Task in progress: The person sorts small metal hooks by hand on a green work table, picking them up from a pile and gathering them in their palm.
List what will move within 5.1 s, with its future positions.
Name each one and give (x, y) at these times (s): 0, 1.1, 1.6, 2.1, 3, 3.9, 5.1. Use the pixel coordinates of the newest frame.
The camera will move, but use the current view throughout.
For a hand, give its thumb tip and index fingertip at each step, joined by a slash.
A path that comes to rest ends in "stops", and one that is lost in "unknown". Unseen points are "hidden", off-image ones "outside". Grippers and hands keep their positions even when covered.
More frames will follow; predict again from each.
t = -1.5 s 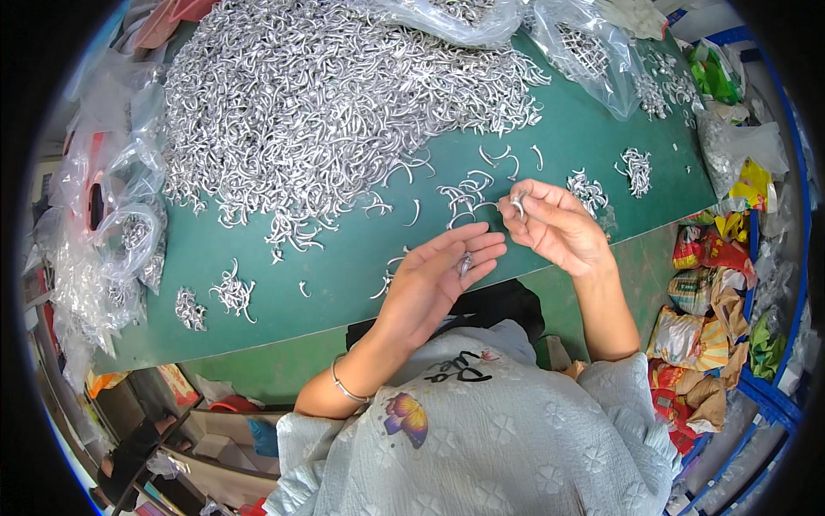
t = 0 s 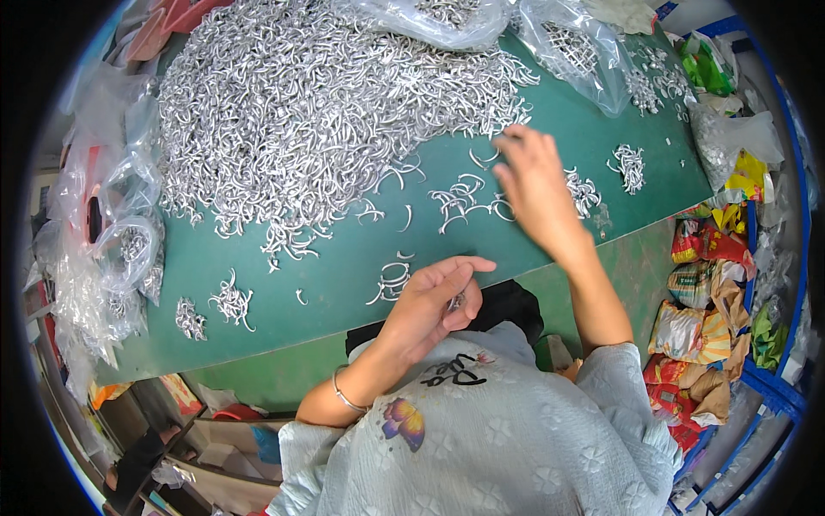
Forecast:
bunch of small silver metal hooks: (455, 302) (465, 253) (479, 235) (477, 235) (479, 222) (475, 241) (476, 229)
left hand: (466, 270)/(488, 266) (471, 254)/(483, 220) (475, 215)/(498, 201) (472, 213)/(496, 200) (469, 201)/(493, 193) (477, 218)/(494, 201) (473, 212)/(489, 187)
right hand: (502, 173)/(503, 146) (536, 144)/(539, 131) (557, 130)/(540, 139) (553, 178)/(556, 169) (508, 175)/(508, 161) (522, 153)/(525, 141) (504, 147)/(506, 138)

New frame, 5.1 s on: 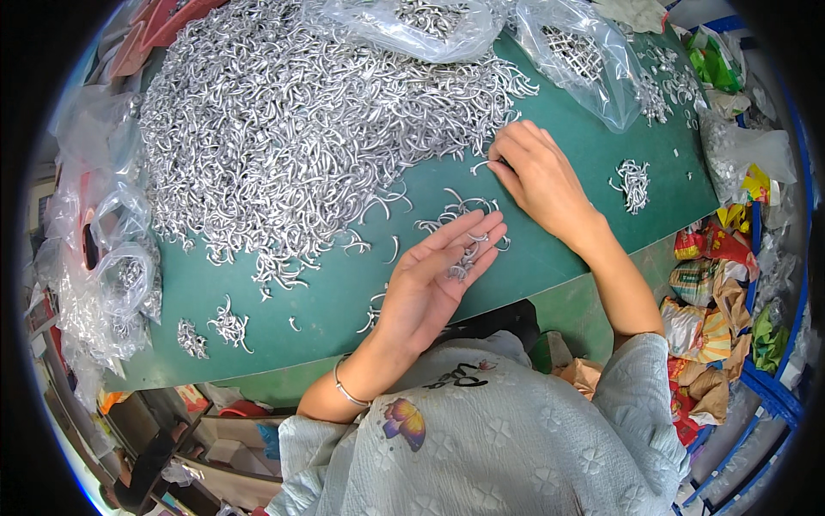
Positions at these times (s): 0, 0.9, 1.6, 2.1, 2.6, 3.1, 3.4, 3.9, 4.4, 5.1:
bunch of small silver metal hooks: (465, 261) (469, 269) (455, 275) (453, 278) (458, 280) (455, 281) (450, 281) (446, 284) (436, 287) (430, 286)
left hand: (462, 245)/(480, 213) (471, 249)/(476, 212) (460, 253)/(479, 224) (459, 257)/(479, 226) (462, 258)/(483, 231) (461, 260)/(480, 232) (456, 260)/(473, 234) (450, 263)/(467, 236) (438, 266)/(458, 241) (434, 266)/(452, 240)
right hand: (498, 165)/(501, 155) (498, 237)/(498, 228) (524, 158)/(528, 149) (556, 125)/(544, 121) (515, 133)/(520, 127) (500, 131)/(504, 125) (535, 117)/(529, 117) (449, 166)/(456, 140) (462, 173)/(454, 136) (479, 145)/(485, 134)

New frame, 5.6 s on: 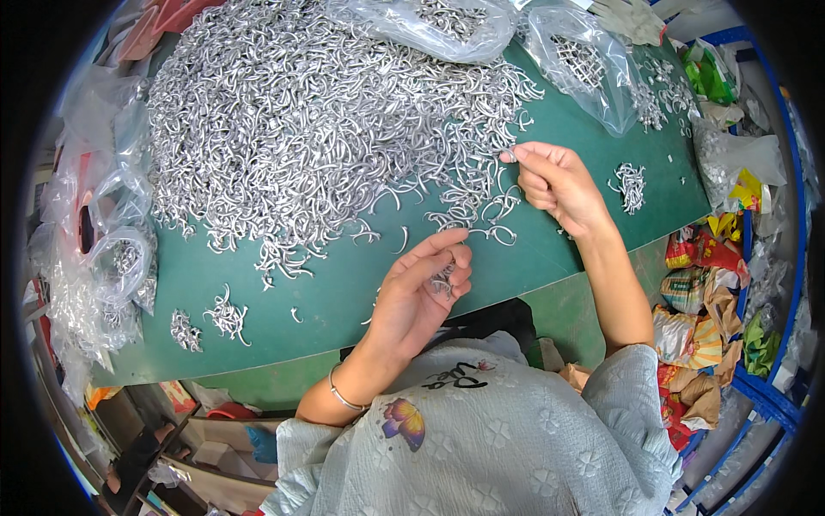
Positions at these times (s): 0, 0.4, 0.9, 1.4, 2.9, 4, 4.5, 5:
bunch of small silver metal hooks: (441, 277) (455, 263) (457, 257) (454, 256) (455, 282) (431, 282) (442, 278) (439, 274)
left hand: (443, 257)/(465, 232) (450, 231)/(472, 214) (452, 222)/(474, 213) (448, 221)/(471, 215) (460, 254)/(477, 235) (438, 241)/(464, 238) (448, 246)/(469, 238) (440, 237)/(464, 228)
right hand: (516, 151)/(503, 164) (493, 224)/(488, 212) (497, 198)/(498, 191) (482, 209)/(488, 203) (498, 169)/(499, 160) (474, 217)/(467, 189) (466, 146)/(468, 138) (485, 194)/(478, 195)

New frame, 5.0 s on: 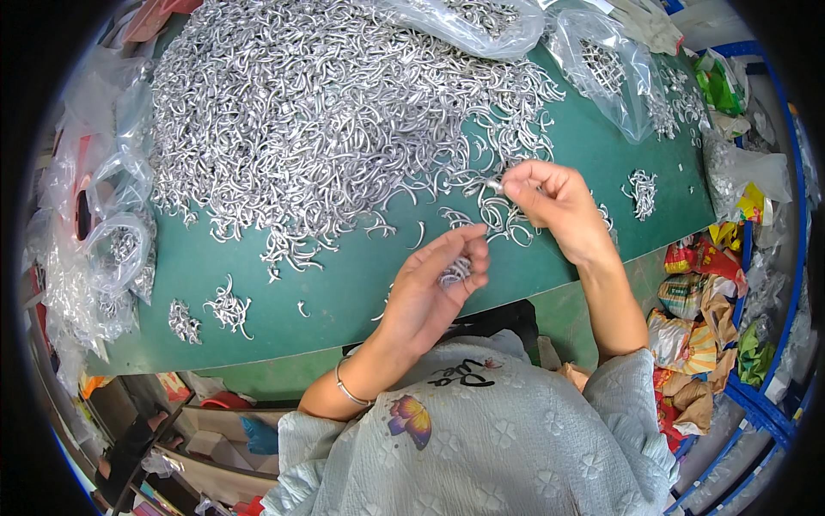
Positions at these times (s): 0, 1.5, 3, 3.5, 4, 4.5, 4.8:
bunch of small silver metal hooks: (455, 271) (416, 287) (393, 323) (356, 331) (362, 323) (396, 308) (406, 304)
left hand: (458, 234)/(482, 226) (414, 239)/(415, 291) (384, 284)/(418, 288) (360, 294)/(377, 285) (355, 287)/(383, 281) (391, 273)/(425, 252) (393, 270)/(425, 258)
right hand: (506, 192)/(498, 193) (492, 206)/(490, 189) (481, 212)/(483, 193) (473, 248)/(474, 230) (466, 224)/(466, 218) (457, 232)/(460, 223) (445, 218)/(452, 208)

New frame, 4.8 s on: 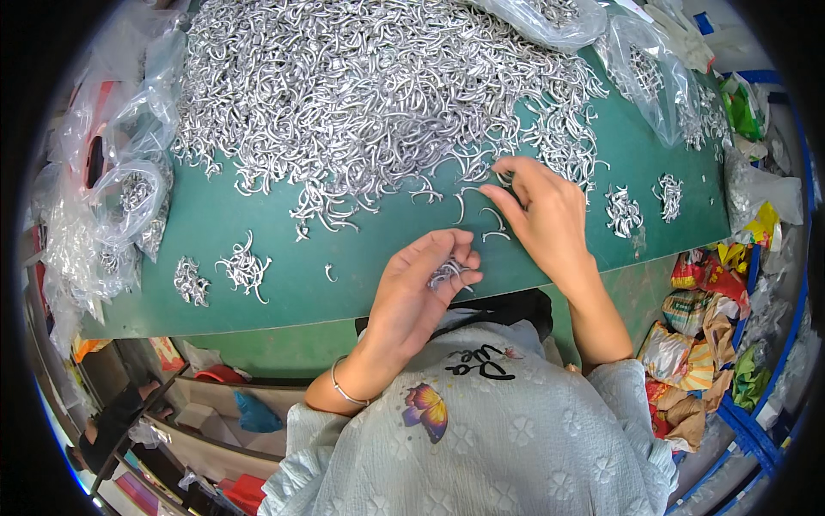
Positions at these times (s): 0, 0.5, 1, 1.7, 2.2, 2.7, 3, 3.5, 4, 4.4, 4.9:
bunch of small silver metal hooks: (446, 273) (444, 264) (445, 253) (451, 251) (441, 252) (452, 261) (456, 245) (464, 238) (467, 247) stops
left hand: (437, 236)/(469, 229) (438, 227)/(469, 217) (438, 222)/(470, 212) (446, 223)/(476, 208) (432, 226)/(461, 212) (448, 229)/(478, 225) (451, 212)/(476, 201) (456, 205)/(483, 198) (468, 212)/(493, 209) (464, 211)/(491, 202) (470, 218)/(495, 210)
right hand: (489, 192)/(497, 183) (489, 195)/(497, 186) (490, 168)/(493, 164) (510, 172)/(513, 167) (500, 210)/(509, 207) (522, 162)/(522, 156) (510, 208)/(511, 203) (509, 192)/(509, 182) (515, 133)/(524, 135) (540, 154)/(546, 155) (509, 128)/(518, 124)

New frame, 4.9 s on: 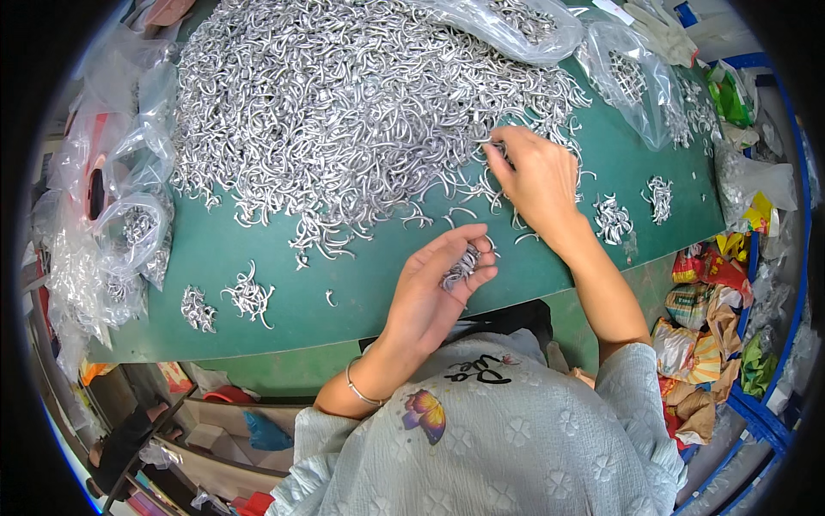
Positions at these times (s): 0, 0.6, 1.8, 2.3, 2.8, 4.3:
few curved silver metal hooks: hidden (552, 176) hidden (547, 217) hidden (605, 223)
left hand: (458, 241)/(482, 230) (455, 245)/(480, 230) (454, 231)/(485, 219) (451, 229)/(489, 219) (458, 235)/(493, 217) (449, 240)/(477, 243)
right hand: (492, 147)/(501, 141) (563, 149)/(551, 153) (512, 136)/(517, 133) (505, 218)/(498, 216) (524, 191)/(522, 175) (616, 191)/(597, 201)

